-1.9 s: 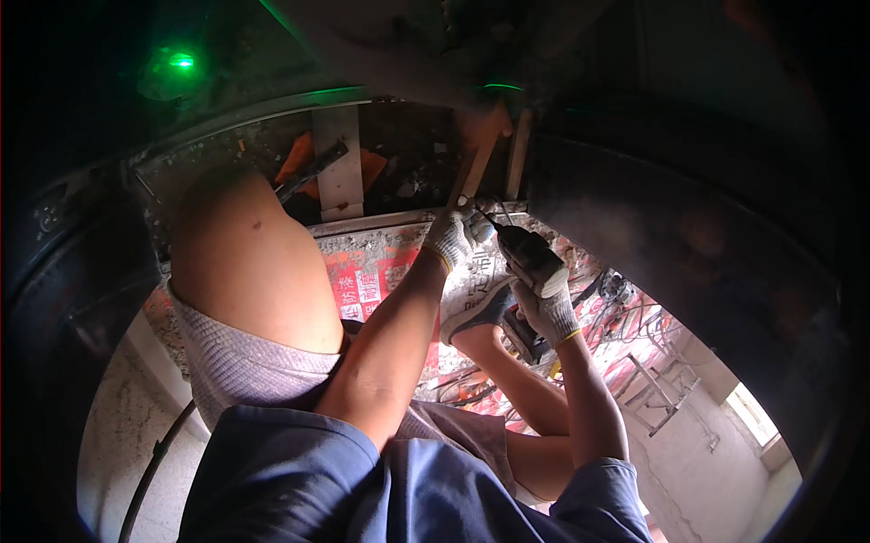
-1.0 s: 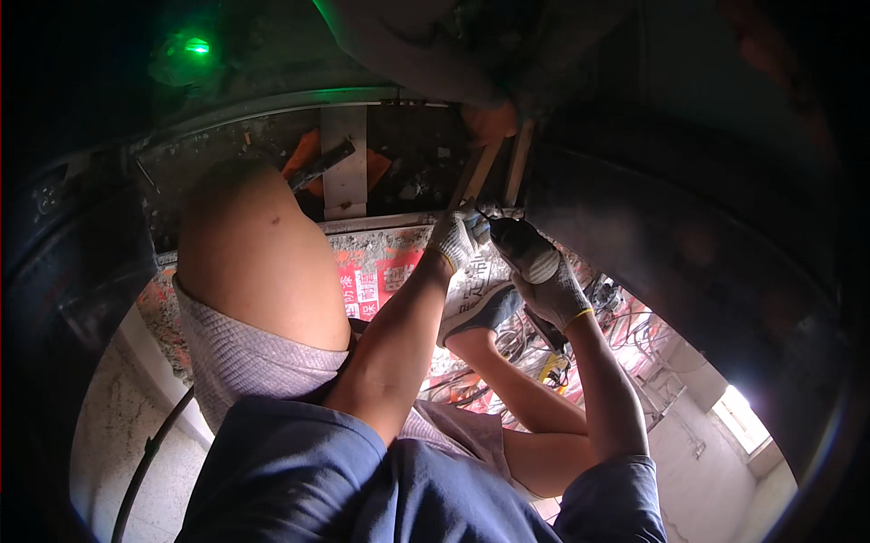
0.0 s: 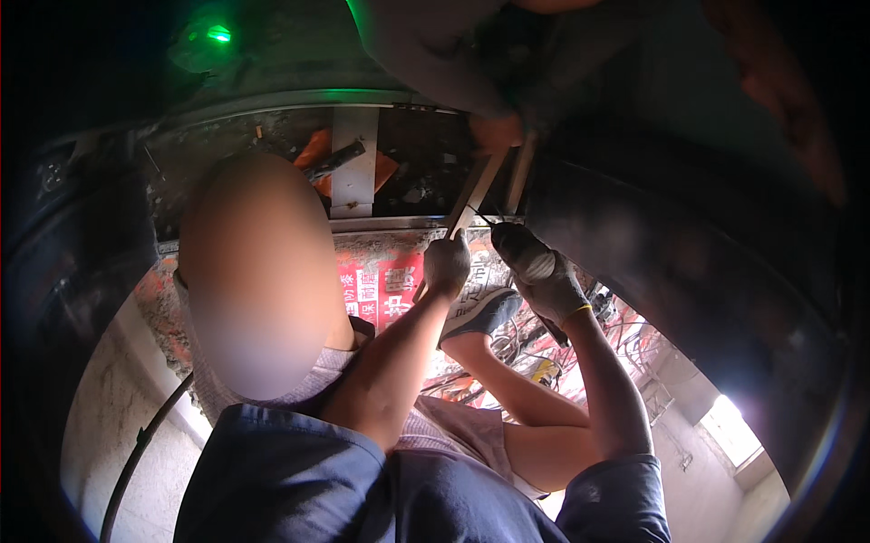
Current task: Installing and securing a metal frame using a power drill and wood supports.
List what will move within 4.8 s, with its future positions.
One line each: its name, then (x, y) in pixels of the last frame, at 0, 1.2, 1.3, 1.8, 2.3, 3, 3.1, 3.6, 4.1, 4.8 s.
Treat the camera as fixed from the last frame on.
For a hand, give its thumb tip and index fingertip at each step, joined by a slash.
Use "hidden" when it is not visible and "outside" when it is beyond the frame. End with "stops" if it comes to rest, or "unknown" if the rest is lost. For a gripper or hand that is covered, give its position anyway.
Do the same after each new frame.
black cordless power drill: (531, 262) (526, 255) (524, 256) (523, 251) (519, 252) (583, 353) (586, 370) outside outside (164, 430)
long wooden support brace: (485, 174) (492, 167) (493, 168) (495, 168) (496, 172) (806, 131) stops
left hand: (471, 238)/(453, 252) (455, 237)/(441, 248) (455, 239)/(441, 251) (457, 237)/(443, 247) (456, 235)/(442, 245) (519, 278)/(515, 276) (539, 296)/(531, 296) (497, 367)/(496, 362) (206, 404)/(173, 379) (134, 344)/(119, 338)
right hand: (510, 275)/(514, 251) (509, 264)/(494, 240) (512, 265)/(499, 237) (508, 254)/(491, 241) (504, 259)/(502, 245) (551, 363)/(560, 332) (552, 372)/(558, 344) (464, 350)/(462, 313) (534, 275)/(535, 236) (561, 274)/(560, 240)

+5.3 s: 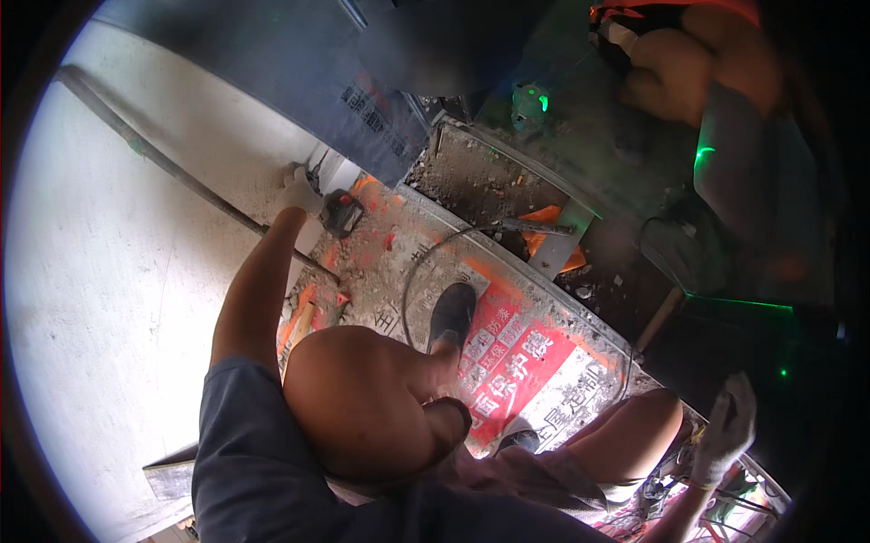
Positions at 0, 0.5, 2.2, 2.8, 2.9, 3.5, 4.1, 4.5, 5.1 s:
left hand: (317, 195)/(300, 165) (427, 354)/(429, 332) (283, 227)/(289, 253) (554, 462)/(563, 427) (555, 459)/(564, 423) (556, 445)/(567, 411) (556, 447)/(566, 413) (551, 454)/(562, 419) (544, 457)/(560, 412)
right hand: (729, 398)/(736, 381) (768, 465)/(780, 463) unknown

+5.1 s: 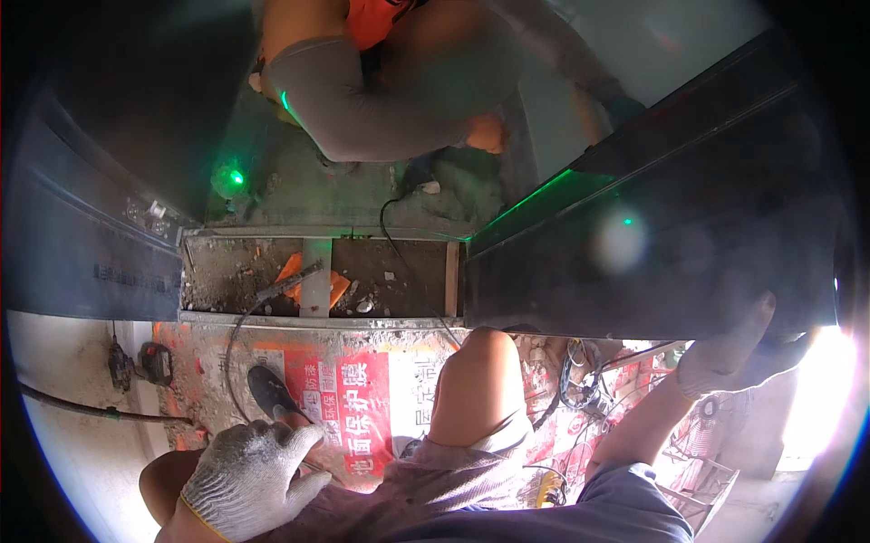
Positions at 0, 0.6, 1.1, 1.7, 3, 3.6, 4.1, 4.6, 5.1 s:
left hand: (330, 481)/(315, 440) (325, 481)/(310, 441) (316, 451)/(306, 413) (319, 460)/(310, 420) (348, 463)/(332, 427) (346, 488)/(332, 447) (338, 467)/(323, 424) stops
right hand: (774, 299)/(804, 300) (753, 295)/(781, 296) (749, 284)/(758, 270) (775, 299)/(780, 276) (724, 289)/(747, 268) (746, 303)/(768, 279) (738, 301)/(757, 280) (739, 301)/(758, 281) (743, 307)/(764, 278)

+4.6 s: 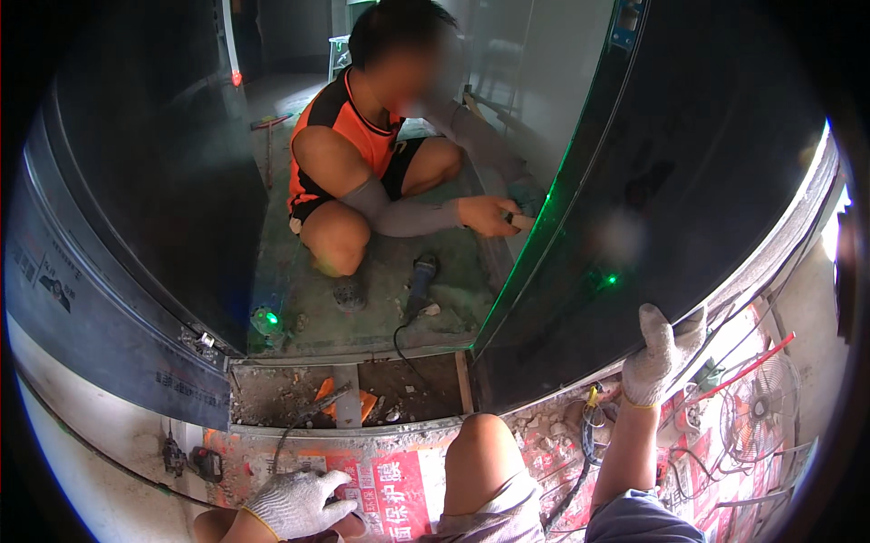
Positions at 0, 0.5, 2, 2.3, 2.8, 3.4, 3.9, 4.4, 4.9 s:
left hand: (356, 508)/(348, 481) (356, 511)/(348, 484) (410, 431)/(420, 426) (417, 433)/(426, 428) (417, 428)/(428, 424) (413, 427)/(426, 422) (417, 422)/(435, 414) (424, 411)/(435, 394) (454, 368)/(478, 316)
right hand: (649, 310)/(671, 282) (659, 312)/(679, 275) (742, 343)/(741, 320) (707, 358)/(738, 344) (747, 348)/(743, 325) (739, 348)/(743, 329) (725, 350)/(735, 329) (702, 321)/(705, 294) (697, 302)/(700, 286)

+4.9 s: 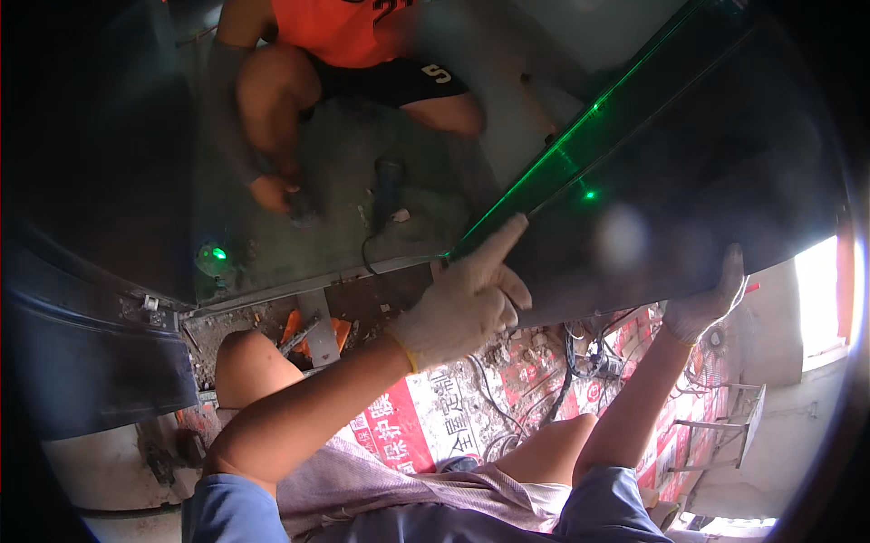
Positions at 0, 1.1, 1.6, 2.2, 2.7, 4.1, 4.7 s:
left hand: (494, 302)/(509, 236) (479, 158)/(495, 134) (523, 195)/(540, 182) (556, 145)/(571, 130) (588, 99)/(603, 95) (411, 450)/(407, 440) (443, 455)/(441, 444)
right hand: (728, 253)/(726, 236) (711, 236)/(699, 203) (737, 273)/(731, 242) (725, 278)/(724, 253) (727, 264)/(719, 236) (717, 250)/(706, 222) (704, 253)/(709, 234)

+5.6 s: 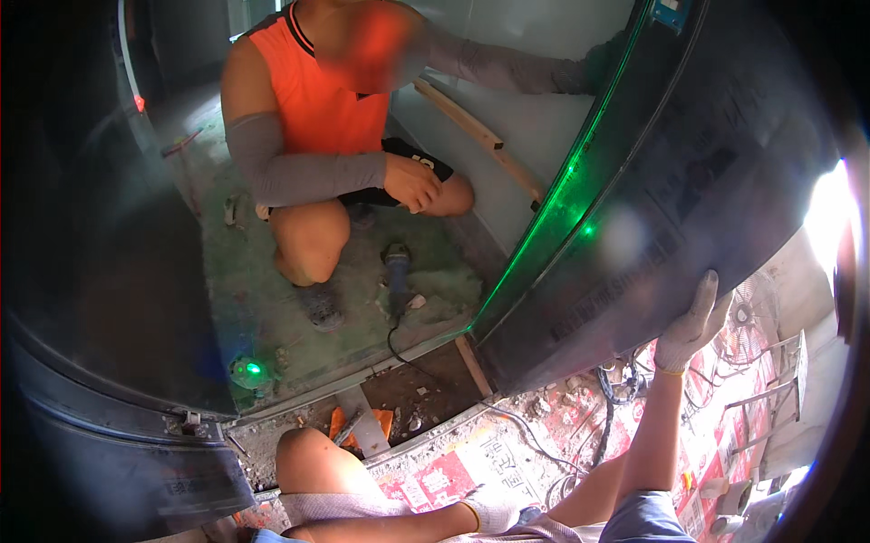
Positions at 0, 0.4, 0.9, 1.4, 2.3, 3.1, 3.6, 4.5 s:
left hand: (522, 512)/(523, 502) (513, 516)/(515, 509) (559, 526)/(560, 512) (517, 542)/(514, 530) unknown
right hand: (716, 274)/(717, 258) (711, 268)/(709, 256) (691, 291)/(692, 276) (679, 405)/(691, 370) unknown

